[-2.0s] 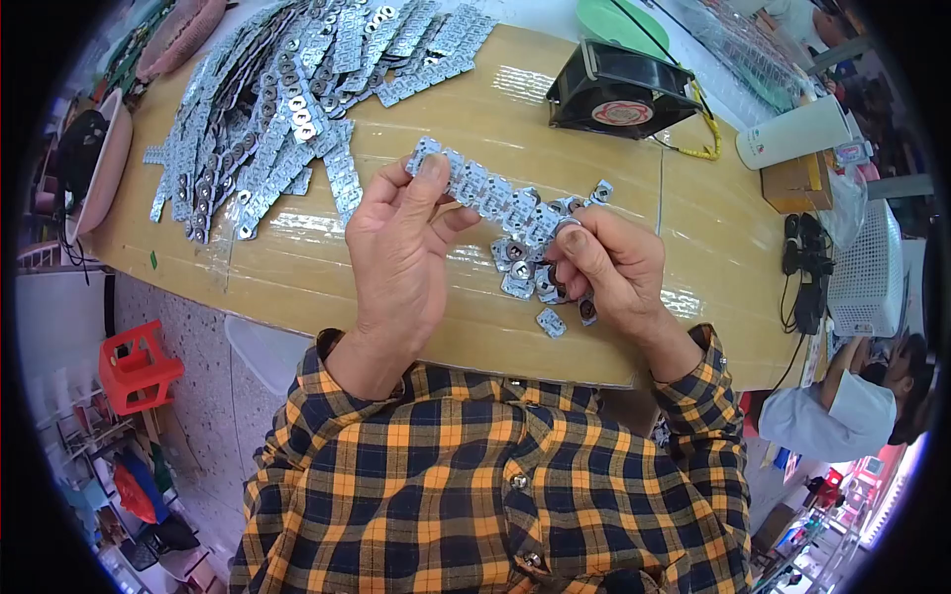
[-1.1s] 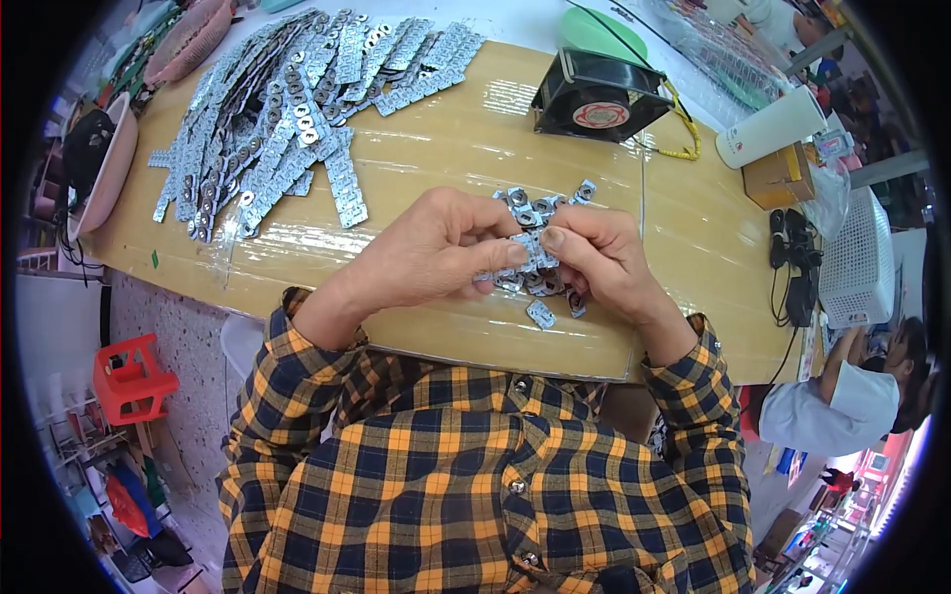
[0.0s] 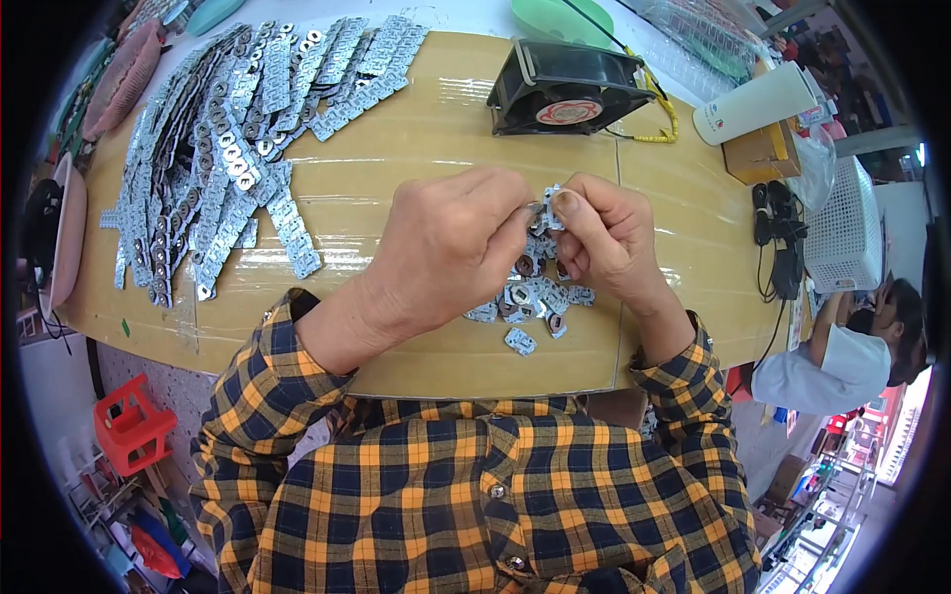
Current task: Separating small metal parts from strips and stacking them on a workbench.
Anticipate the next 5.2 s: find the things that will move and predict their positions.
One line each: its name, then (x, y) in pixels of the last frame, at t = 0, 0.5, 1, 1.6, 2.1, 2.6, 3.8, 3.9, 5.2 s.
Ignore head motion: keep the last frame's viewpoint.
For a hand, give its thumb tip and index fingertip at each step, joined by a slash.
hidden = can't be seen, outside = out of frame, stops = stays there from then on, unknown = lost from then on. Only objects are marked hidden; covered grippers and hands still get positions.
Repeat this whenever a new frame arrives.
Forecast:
pale blue strip of small metal parts: (536, 212) (538, 170) (504, 141) (495, 170) (485, 163) (490, 184) hidden hidden (479, 192)
left hand: (516, 214)/(518, 204) (519, 178)/(522, 162) (494, 151)/(502, 131) (502, 173)/(508, 163) (500, 171)/(502, 167) (505, 187)/(513, 180) (488, 169)/(494, 155) (489, 172)/(497, 159) (494, 188)/(504, 177)
right hand: (564, 194)/(562, 230) (566, 158)/(571, 198) (554, 150)/(554, 186) (533, 171)/(548, 189) (526, 175)/(541, 191) (530, 172)/(544, 191) (533, 155)/(537, 192) (533, 155)/(537, 191) (526, 185)/(530, 213)

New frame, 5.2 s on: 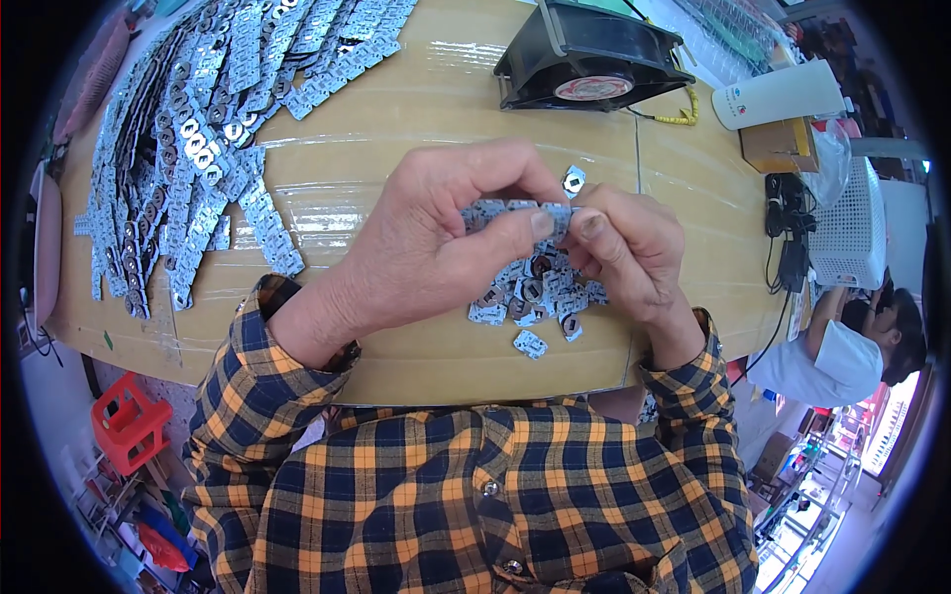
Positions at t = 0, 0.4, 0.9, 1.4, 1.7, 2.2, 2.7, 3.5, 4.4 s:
pale blue strip of small metal parts: (516, 215) (511, 198) (519, 182) (523, 173) (527, 183) (530, 170) (544, 187) (551, 175) (508, 147)
left hand: (542, 217)/(553, 199) (542, 204)/(540, 190) (550, 190)/(549, 170) (522, 182)/(532, 159) (529, 190)/(537, 165) (529, 183)/(544, 161) (544, 189)/(559, 175) (538, 184)/(555, 158) (510, 169)/(525, 147)
right hand: (583, 213)/(577, 241) (577, 205)/(578, 222) (604, 158)/(598, 212) (587, 161)/(584, 215) (587, 163)/(583, 218) (585, 174)/(586, 215) (589, 192)/(582, 214) (591, 159)/(586, 208) (567, 193)/(577, 220)

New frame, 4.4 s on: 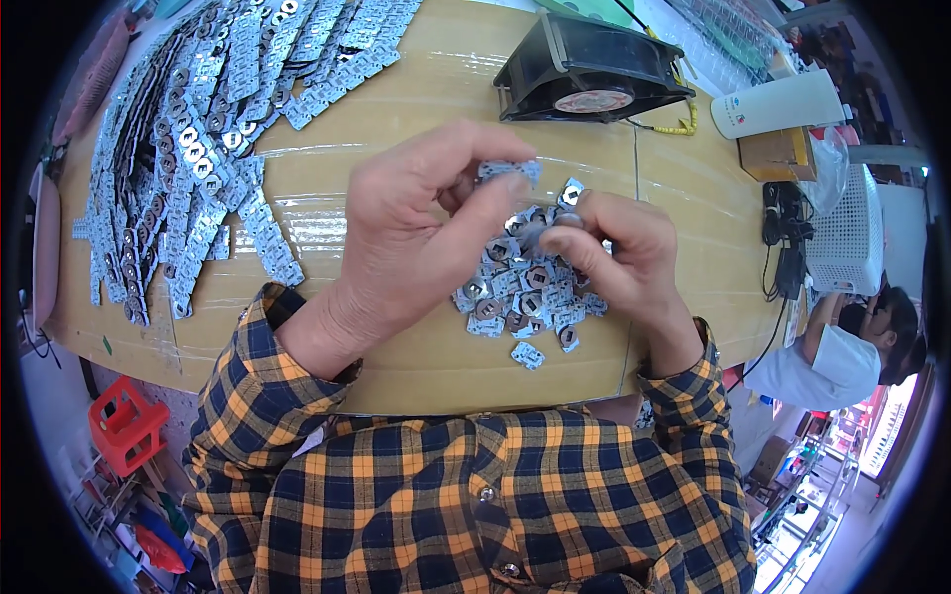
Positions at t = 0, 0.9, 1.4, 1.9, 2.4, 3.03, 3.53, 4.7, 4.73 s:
pale blue strip of small metal parts: (508, 174) (550, 214) (557, 208) (556, 194) (607, 163) (606, 170) (614, 167) hidden hidden
pale blue strip of small metal parts: (264, 235) (264, 235) (264, 235) (264, 235) (264, 235) (264, 235) (264, 235) (282, 224) (295, 231)
left hand: (510, 196)/(525, 174) (540, 222)/(548, 200) (536, 220)/(550, 191) (527, 199)/(542, 175) (575, 159)/(591, 137) (600, 181)/(602, 156) (610, 173)/(604, 150) (242, 318)/(212, 329) (252, 325)/(221, 333)
right hand: (566, 219)/(576, 243) (567, 227)/(572, 229) (599, 185)/(586, 236) (588, 180)/(590, 238) (628, 168)/(633, 192) (630, 163)/(632, 191) (634, 153)/(621, 204) (548, 276)/(545, 319) (548, 285)/(545, 324)

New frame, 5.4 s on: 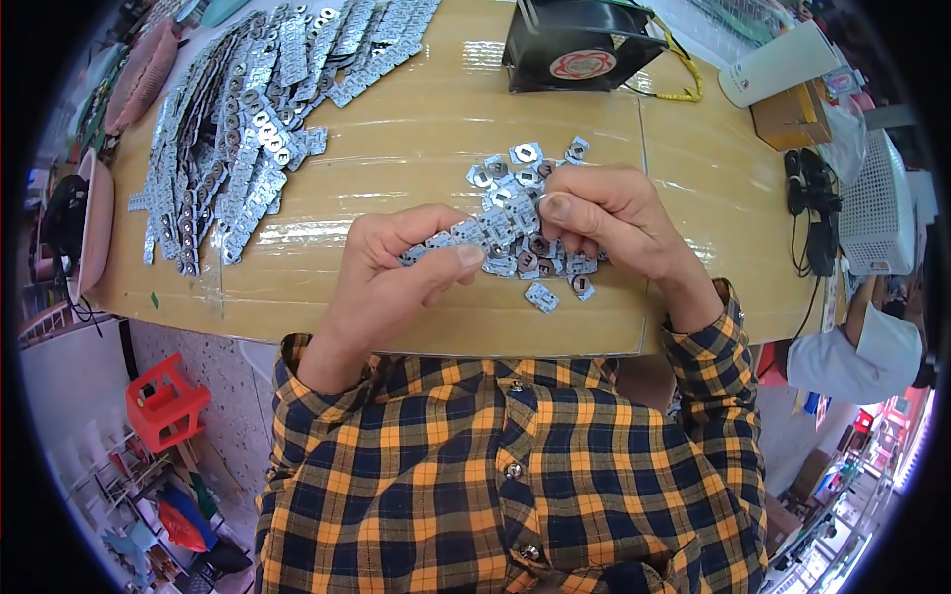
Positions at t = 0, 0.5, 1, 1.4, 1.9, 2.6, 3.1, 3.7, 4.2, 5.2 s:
pale blue strip of small metal parts: (471, 233) (512, 196) (505, 156) (546, 155) (535, 170) (520, 193) (514, 185) (525, 166) (534, 167) (514, 173)
left hand: (471, 252)/(480, 246) (519, 211)/(518, 191) (544, 93)/(553, 95) (503, 88)/(525, 57) (511, 98)/(527, 71) (530, 130)/(535, 125) (523, 109)/(532, 83) (508, 99)/(508, 69) (508, 93)/(515, 69) (507, 101)/(517, 92)
right hand: (553, 196)/(557, 231) (572, 183)/(568, 221) (599, 70)/(604, 116) (560, 72)/(571, 109) (567, 66)/(567, 100) (562, 124)/(573, 143) (574, 89)/(583, 128) (564, 83)/(572, 121) (559, 74)/(567, 111) (553, 123)/(564, 143)

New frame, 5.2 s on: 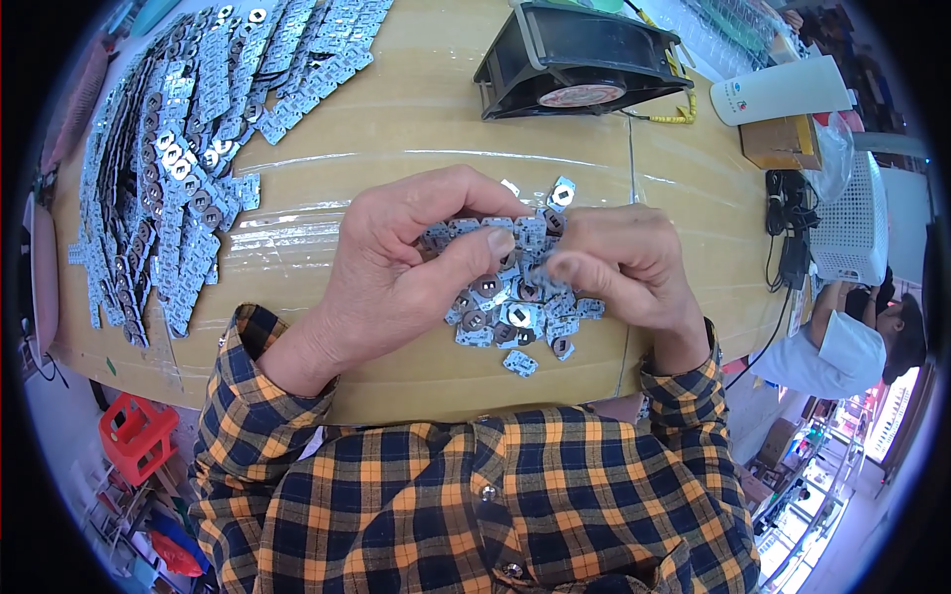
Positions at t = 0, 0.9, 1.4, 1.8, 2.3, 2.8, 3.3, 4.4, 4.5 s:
pale blue strip of small metal parts: (484, 235) (493, 243) (483, 218) (519, 198) (520, 220) (493, 216) (501, 227) (507, 218) (506, 217)
left hand: (503, 241)/(514, 217) (517, 252)/(527, 234) (520, 235)/(521, 237) (491, 216)/(504, 186) (491, 229)/(507, 203) (492, 216)/(506, 211) (508, 231)/(512, 233) (492, 219)/(496, 200) (495, 221)/(500, 201)
right hand: (560, 271)/(565, 277) (574, 246)/(568, 259) (568, 195)/(566, 253) (558, 176)/(563, 229) (556, 178)/(562, 234) (557, 211)/(565, 236) (539, 228)/(542, 252) (558, 198)/(554, 247) (558, 196)/(554, 245)

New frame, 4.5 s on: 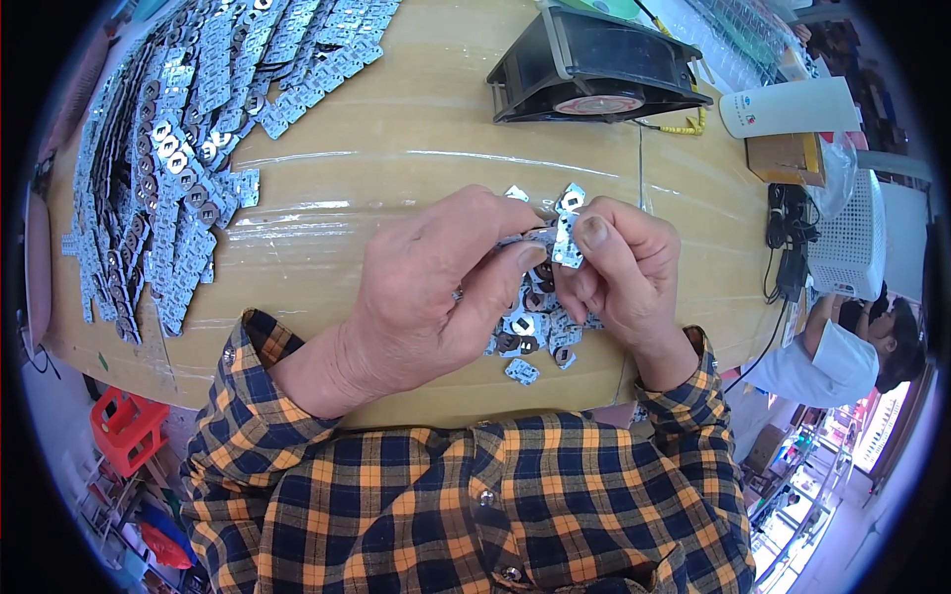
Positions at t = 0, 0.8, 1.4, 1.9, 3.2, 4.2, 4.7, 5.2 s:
pale blue strip of small metal parts: (532, 239) (526, 254) (528, 234) (489, 209) (499, 224) (503, 232) (500, 238) (472, 225)
silver coin cell: hidden hidden hidden hidden (564, 201) (582, 183) (581, 186) (578, 196)
small pale blue metal part: hidden hidden hidden hidden (529, 231) (554, 220) (555, 226) (543, 226)
left hand: (522, 244)/(529, 224) (521, 270)/(533, 252) (511, 246)/(518, 230) (497, 227)/(494, 219) (495, 232)/(488, 221) (535, 249)/(535, 237) (531, 246)/(532, 228) (521, 228)/(514, 227)
right hand: (586, 219)/(577, 268) (583, 217)/(579, 275) (561, 241)/(556, 269) (582, 214)/(565, 245) (556, 220)/(546, 220) (570, 190)/(541, 188) (571, 195)/(538, 198) (581, 205)/(552, 220)

